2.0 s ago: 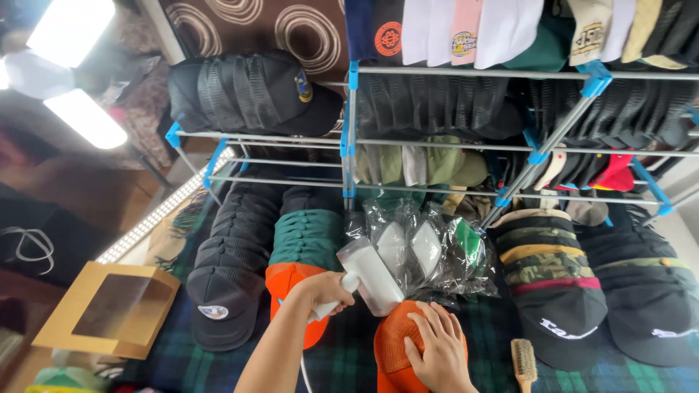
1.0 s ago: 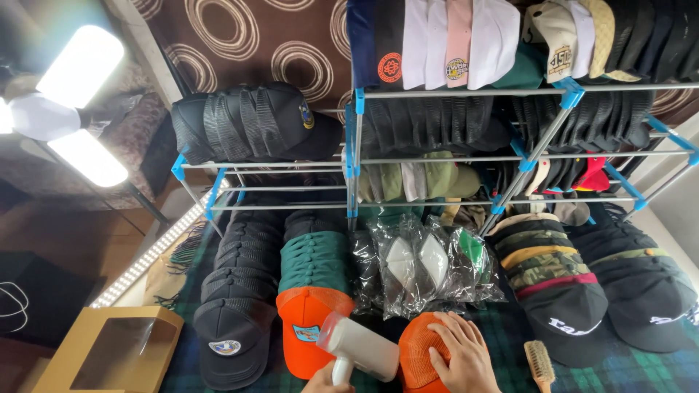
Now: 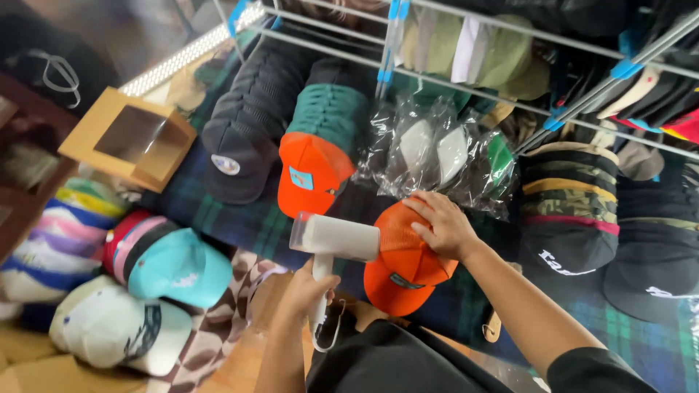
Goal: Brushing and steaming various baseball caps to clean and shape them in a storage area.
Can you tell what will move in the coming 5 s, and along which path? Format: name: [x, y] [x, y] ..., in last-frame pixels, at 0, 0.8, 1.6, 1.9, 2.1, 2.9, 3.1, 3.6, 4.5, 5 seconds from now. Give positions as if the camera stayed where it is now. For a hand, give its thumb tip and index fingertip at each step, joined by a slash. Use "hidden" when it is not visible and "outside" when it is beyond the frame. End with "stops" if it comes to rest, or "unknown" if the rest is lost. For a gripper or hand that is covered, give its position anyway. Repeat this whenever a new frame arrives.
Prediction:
white handheld steamer: [334, 240] [344, 270] [345, 277] [369, 312] [350, 288] [438, 335] [455, 327] [355, 319] [392, 326] [464, 340]
left hand: [336, 280]/[332, 265] [370, 302]/[359, 295] [376, 305]/[364, 298] [397, 347]/[390, 341] [382, 318]/[373, 312] [479, 356]/[464, 337] [479, 355]/[465, 344] [391, 327]/[380, 322] [406, 358]/[395, 348] [455, 370]/[442, 371]
right hand: [414, 224]/[406, 200] [414, 222]/[406, 201] [414, 222]/[406, 201] [416, 223]/[407, 201] [416, 223]/[407, 201] [418, 223]/[409, 201] [418, 223]/[410, 201] [415, 223]/[407, 202] [416, 223]/[407, 201] [495, 277]/[484, 270]

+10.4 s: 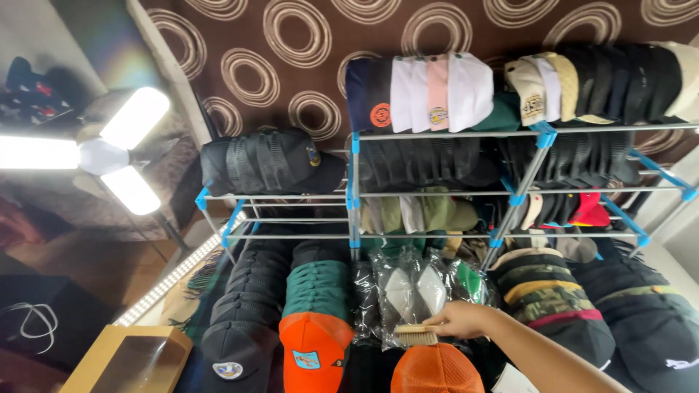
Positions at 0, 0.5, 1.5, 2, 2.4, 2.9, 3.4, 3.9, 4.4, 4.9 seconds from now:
wooden brush: [421, 333] hidden hidden outside outside outside outside stops
orange trucker cap with blue patch: [435, 372] [435, 372] outside outside outside outside outside [459, 388] outside outside

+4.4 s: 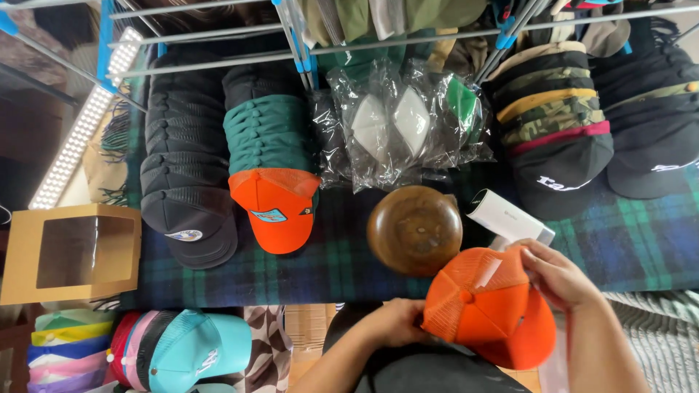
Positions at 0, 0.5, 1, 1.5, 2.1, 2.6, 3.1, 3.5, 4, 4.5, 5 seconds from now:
orange trucker cap with blue patch: [488, 306] [431, 268] [418, 275] [419, 276] [496, 284] [555, 279] [473, 262] [362, 280] [420, 234] [637, 241] [689, 204]
left hand: [435, 338]/[444, 317] [389, 275]/[384, 265] [372, 255]/[366, 245] [369, 250]/[366, 243] [451, 223]/[460, 217] [502, 216]/[512, 215] [391, 248]/[408, 225] [300, 294]/[312, 262] [348, 220]/[378, 207] [534, 261]/[538, 257] [572, 234]/[566, 226]
right hand: [523, 251]/[507, 250] [463, 221]/[458, 217] [466, 238]/[458, 234] [467, 233]/[449, 239] [556, 273]/[530, 263] [600, 270]/[577, 261] [510, 212]/[489, 214] [417, 249]/[398, 247] [474, 262]/[459, 239] [631, 302]/[624, 280] [682, 263]/[673, 240]

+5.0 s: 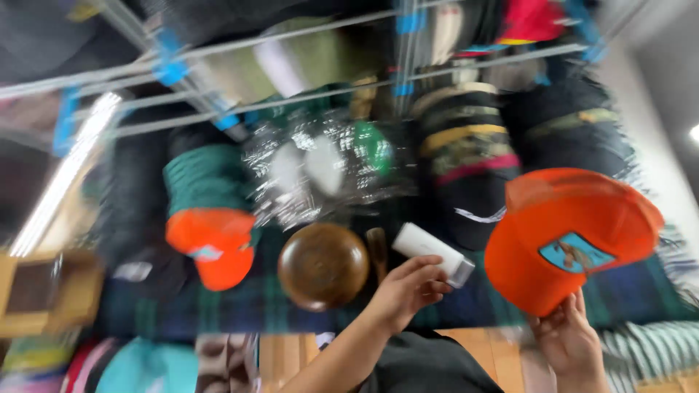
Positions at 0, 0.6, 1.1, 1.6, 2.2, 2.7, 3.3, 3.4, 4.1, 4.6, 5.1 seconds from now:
orange trucker cap with blue patch: [566, 238] [345, 244] [289, 293] [306, 290] stops
stack of dark gray mesh caps: [142, 251] [142, 251] [142, 251] [142, 251] [139, 245] [128, 259] [112, 199] [108, 181] [125, 111] [148, 110] [106, 98]
left hand: [436, 271]/[440, 263] [273, 292]/[283, 273] [199, 316]/[213, 295] [227, 307]/[230, 294] [161, 286]/[130, 279] [149, 293]/[118, 281] [105, 239]/[95, 217] [112, 216]/[96, 200] [116, 130]/[111, 130] [91, 153]/[98, 156] [215, 285]/[219, 281]
right hand: [569, 296]/[566, 272] [364, 287]/[346, 253] [270, 296]/[273, 280] [260, 294]/[283, 267] [113, 202]/[121, 175] [92, 265]/[98, 240] [54, 154]/[54, 116] [108, 143]/[125, 112] [172, 107]/[189, 88] [185, 77]/[192, 76] [212, 229]/[217, 234]

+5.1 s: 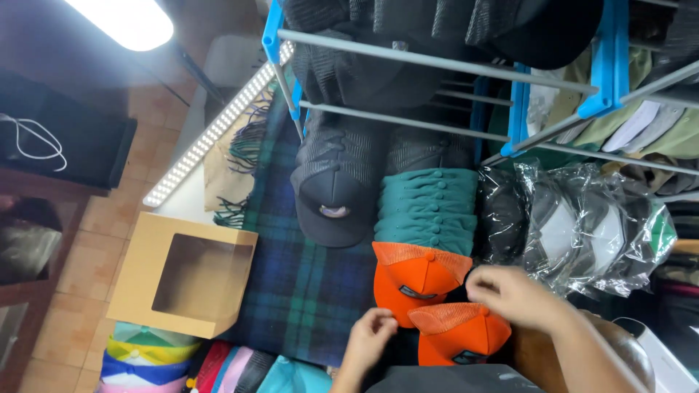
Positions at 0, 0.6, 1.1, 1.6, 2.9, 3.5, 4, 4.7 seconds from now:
orange trucker cap with blue patch: [459, 334] [459, 341] [324, 228] [329, 225] stops
orange trucker cap with blue patch: [417, 278] [417, 278] [417, 278] [417, 278] [549, 374] outside outside outside
left hand: [393, 322]/[390, 314] [414, 384]/[417, 350] [323, 272]/[314, 271] [342, 296]/[337, 291] [555, 370]/[555, 342] outside/[544, 374] outside/[538, 389] [562, 389]/[544, 357]
right hand: [472, 288]/[468, 290] outside/[478, 385] [337, 204]/[324, 189] [429, 249]/[424, 239] [550, 332]/[533, 322] [640, 335]/[628, 324] [683, 360]/[641, 333] outside/[683, 364]

